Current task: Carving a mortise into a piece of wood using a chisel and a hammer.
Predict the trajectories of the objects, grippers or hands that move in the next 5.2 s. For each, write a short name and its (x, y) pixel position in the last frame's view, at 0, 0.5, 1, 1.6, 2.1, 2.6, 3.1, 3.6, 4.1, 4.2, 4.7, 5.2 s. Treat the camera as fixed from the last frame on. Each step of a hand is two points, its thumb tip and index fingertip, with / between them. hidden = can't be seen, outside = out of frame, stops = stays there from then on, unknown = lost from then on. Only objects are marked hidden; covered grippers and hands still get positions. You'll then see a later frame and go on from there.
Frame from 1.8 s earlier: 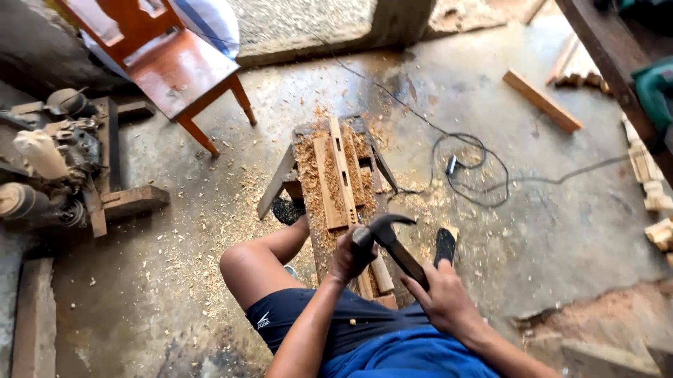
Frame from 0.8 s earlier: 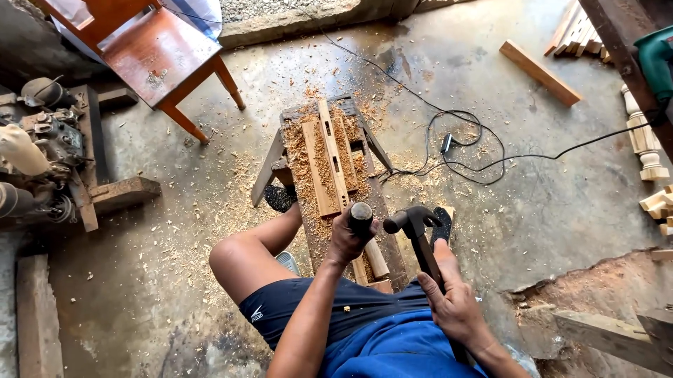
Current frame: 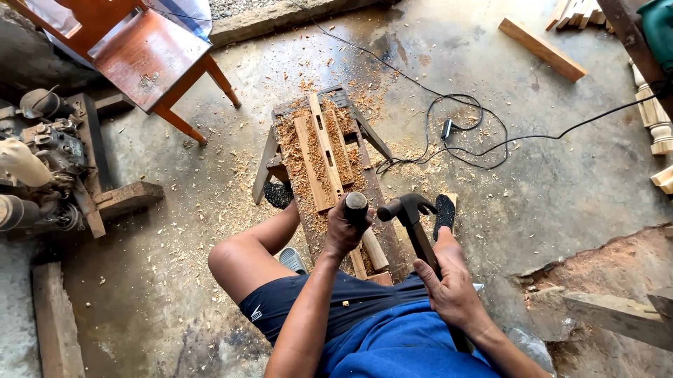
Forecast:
claw hammer: (420, 242) (429, 224) (416, 220) (473, 243) (410, 250) (416, 248) (400, 247) (393, 239) (455, 254) (462, 258) (441, 256) (434, 254)
black-handled chisel: (354, 211) (359, 215) (354, 221) (353, 228) (349, 192) (364, 221) (361, 228) (353, 229) (335, 200) (330, 203) (333, 230) (333, 235)
left hand: (373, 211)/(365, 204) (377, 216)/(369, 207) (372, 223)/(364, 210) (372, 227)/(363, 218) (366, 190)/(360, 190) (384, 226)/(376, 211) (379, 229)/(369, 217) (370, 232)/(362, 216) (351, 194)/(348, 189) (341, 201)/(336, 184) (351, 219)/(343, 216) (353, 222)/(344, 220)
right hand: (418, 264)/(423, 279) (420, 248)/(423, 249) (408, 251)/(419, 252) (417, 259)/(426, 259) (413, 278)/(414, 263) (416, 272)/(419, 252) (413, 264)/(429, 243) (400, 262)/(413, 245) (447, 276)/(449, 288) (454, 278)/(452, 288) (440, 277)/(439, 291) (429, 277)/(426, 263)

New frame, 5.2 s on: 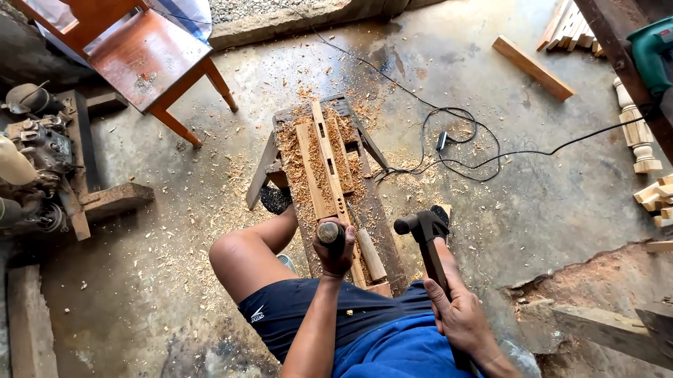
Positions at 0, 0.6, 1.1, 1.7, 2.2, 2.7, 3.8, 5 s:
claw hammer: (433, 260) (416, 241) (403, 238) (461, 237) (419, 253) (428, 255) (413, 254) (398, 246)
black-handled chisel: (332, 239) (344, 233) (346, 243) (355, 229) (336, 258) (332, 231) (333, 255) (348, 255)
left hand: (352, 227)/(344, 225) (361, 224)/(351, 218) (365, 224)/(358, 214) (373, 223)/(360, 219) (363, 248)/(350, 245) (355, 217)/(347, 219) (353, 241)/(340, 241) (370, 236)/(363, 222)
right hand: (428, 282)/(424, 269) (410, 266)/(415, 255) (402, 268)/(414, 258) (424, 257)/(435, 251) (416, 274)/(423, 265) (425, 280)/(434, 249) (413, 278)/(415, 286) (405, 277)/(416, 267)

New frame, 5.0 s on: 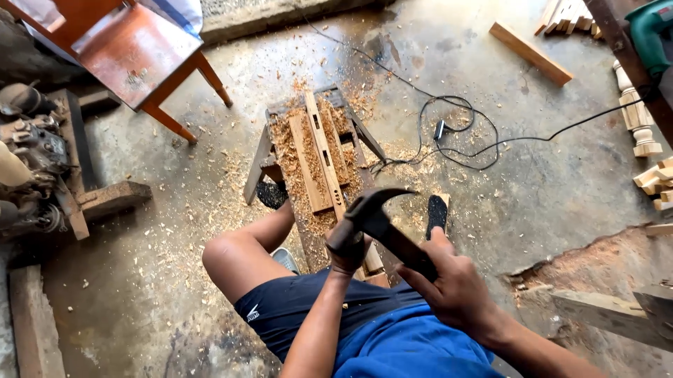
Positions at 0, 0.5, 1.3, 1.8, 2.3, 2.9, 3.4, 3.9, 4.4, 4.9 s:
claw hammer: (397, 242) (406, 232) (481, 259) (474, 250) (434, 235) (454, 237) (487, 232) (445, 238) (442, 225) (461, 189)
black-handled chisel: (347, 250) (341, 188) (315, 226) (317, 220) (324, 218) (325, 234) stops
wooden-handled chisel: (371, 255) (371, 255) (371, 255) (371, 255) (371, 255) (380, 232) (301, 167) (309, 174) (314, 178) (326, 177)
left hand: (369, 231)/(362, 217) (357, 188)/(350, 187) (313, 201)/(290, 204) (330, 209)/(301, 211) (329, 204)/(307, 208) (400, 247)/(396, 239) (345, 191)/(335, 174) (361, 196)/(342, 176) (376, 191)/(363, 177) (388, 196)/(366, 174)
right hand: (404, 272)/(416, 262) (405, 264)/(414, 255) (477, 280)/(475, 292) (468, 273)/(464, 281) (430, 266)/(422, 273) (449, 270)/(442, 276) (480, 265)/(473, 276) (445, 265)/(443, 280) (443, 252)/(443, 269) (451, 216)/(448, 223)

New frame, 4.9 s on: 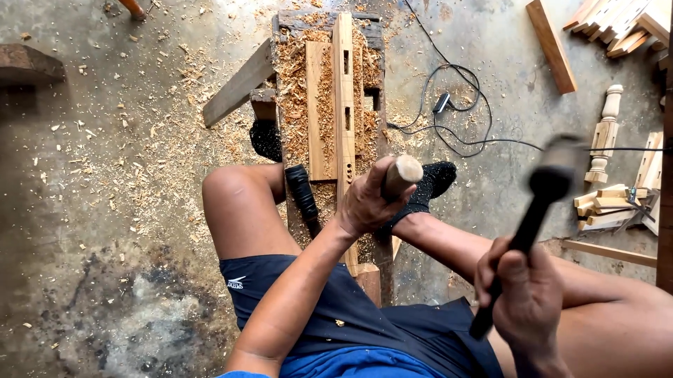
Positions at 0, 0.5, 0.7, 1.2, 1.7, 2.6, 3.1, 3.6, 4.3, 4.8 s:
claw hammer: (529, 226) (544, 138) (448, 171) (446, 150) (475, 207) (466, 236) (498, 197) (441, 183) (474, 83) (428, 155)
wooden-handled chisel: (394, 184) (386, 169) (373, 173) (366, 171) (411, 297) (370, 187) (394, 182) (375, 165) (368, 158) (365, 159)
left hand: (413, 192)/(396, 157) (404, 176)/(385, 147) (394, 175)/(377, 149) (387, 178)/(365, 152) (411, 308)/(427, 286) (401, 189)/(391, 180) (416, 191)/(412, 178) (398, 173)/(390, 167) (388, 164)/(381, 168) (387, 165)/(380, 164)
right hand: (510, 257)/(491, 255) (506, 178)/(491, 192) (448, 187)/(454, 203) (440, 161)/(447, 182) (467, 226)/(464, 246) (461, 265)/(445, 271) (489, 222)/(491, 214) (444, 189)/(455, 189) (437, 118)/(445, 132) (416, 140)/(429, 153)

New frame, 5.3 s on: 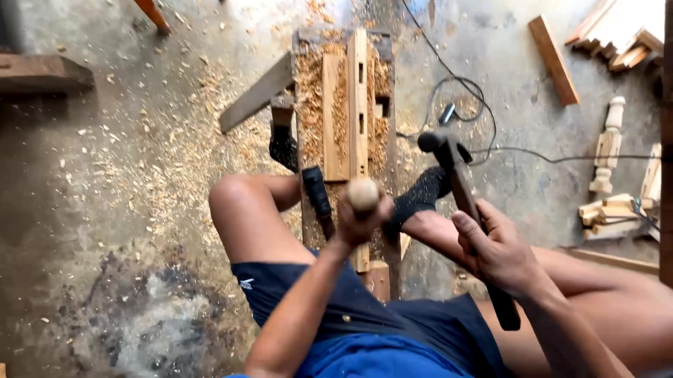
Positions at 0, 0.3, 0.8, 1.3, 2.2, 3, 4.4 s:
claw hammer: (465, 200) (463, 202) (421, 197) (453, 137) (466, 225) (529, 263) (485, 284)
wooden-handled chisel: (362, 203) (362, 188) (364, 191) (374, 157) (363, 222) (371, 213) (389, 293)
left hand: (396, 229)/(394, 216) (386, 187)/(380, 185) (388, 186)/(384, 176) (390, 161)/(385, 161) (388, 228)/(380, 223) (393, 217)/(384, 210) (399, 306)/(409, 301)
right hand: (459, 220)/(464, 234) (460, 225)/(459, 236) (425, 224)/(438, 218) (434, 153)/(445, 163) (457, 242)/(449, 247) (495, 292)/(488, 281) (470, 318)/(455, 295)

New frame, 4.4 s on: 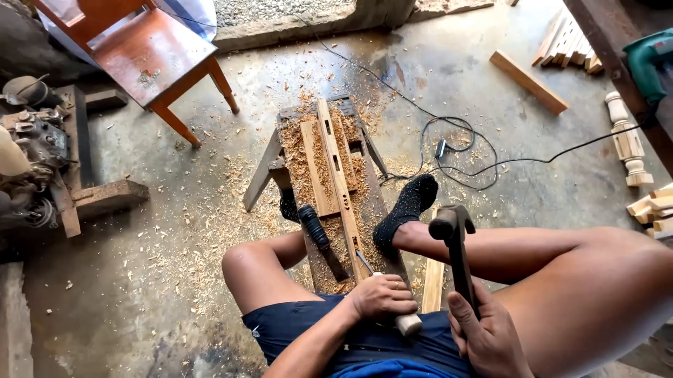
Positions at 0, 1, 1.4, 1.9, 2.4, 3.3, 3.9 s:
claw hammer: (461, 268) (442, 262) (396, 269) (370, 247) (415, 258) (448, 283) (444, 281)
wooden-handled chisel: (391, 302) (342, 242) (342, 264) (302, 216) (320, 230) (365, 265) (340, 226)
left hand: (403, 314)/(411, 307) (364, 233)/(358, 233) (372, 248)/(366, 242) (378, 298)/(376, 289) unknown
right hand: (452, 300)/(441, 286) (437, 294)/(433, 297) (402, 291)/(416, 281) (377, 277)/(392, 263) (411, 291)/(419, 278) (436, 311)/(435, 303) (435, 313)/(431, 311)

